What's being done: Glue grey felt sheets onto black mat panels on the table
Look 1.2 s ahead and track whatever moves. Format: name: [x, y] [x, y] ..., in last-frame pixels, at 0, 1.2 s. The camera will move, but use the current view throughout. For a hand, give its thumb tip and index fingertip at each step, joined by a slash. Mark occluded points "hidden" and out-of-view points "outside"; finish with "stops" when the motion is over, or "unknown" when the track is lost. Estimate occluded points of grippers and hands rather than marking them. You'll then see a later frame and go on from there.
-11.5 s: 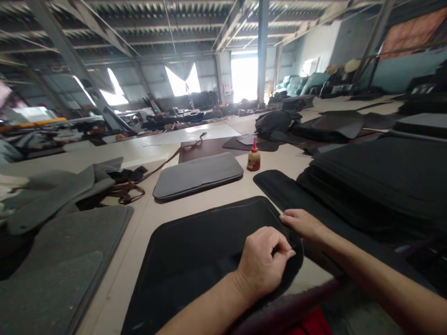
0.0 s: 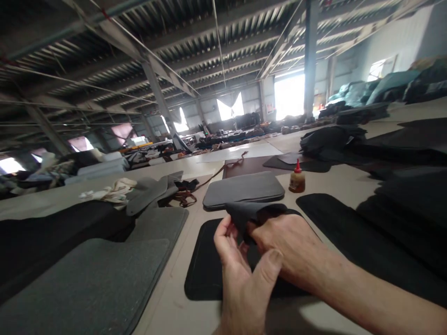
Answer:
dark fabric strip with markings: [255, 223] [238, 266]
left hand: [270, 245]/[229, 215] [220, 218]/[220, 213]
right hand: [258, 240]/[249, 235] [264, 262]/[264, 235]

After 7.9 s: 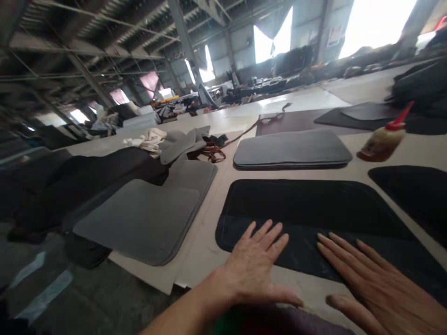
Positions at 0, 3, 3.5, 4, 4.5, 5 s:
glue bottle with red nozzle: [383, 140] hidden hidden hidden [232, 237] [228, 236]
left hand: [309, 310]/[293, 236] [235, 262]/[235, 240] [218, 235]/[221, 220] [233, 249]/[226, 219] [236, 252]/[229, 225] [235, 252]/[229, 225]

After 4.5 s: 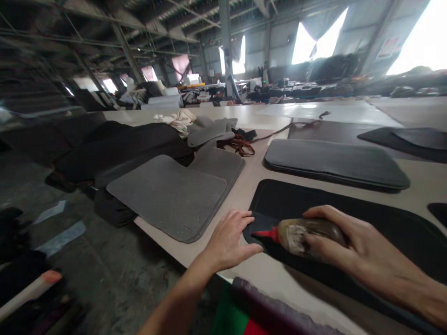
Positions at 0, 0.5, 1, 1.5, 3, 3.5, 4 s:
glue bottle with red nozzle: [307, 236] [295, 234] [299, 235] [312, 238] outside outside hidden
left hand: [261, 250]/[257, 221] [261, 249]/[257, 221] [260, 249]/[256, 221] [258, 248]/[256, 220] [256, 240]/[254, 218] [255, 239]/[251, 217] [254, 238]/[250, 216]
right hand: [307, 233]/[304, 224] [297, 230]/[291, 222] [301, 230]/[295, 223] [315, 233]/[310, 228] outside unknown

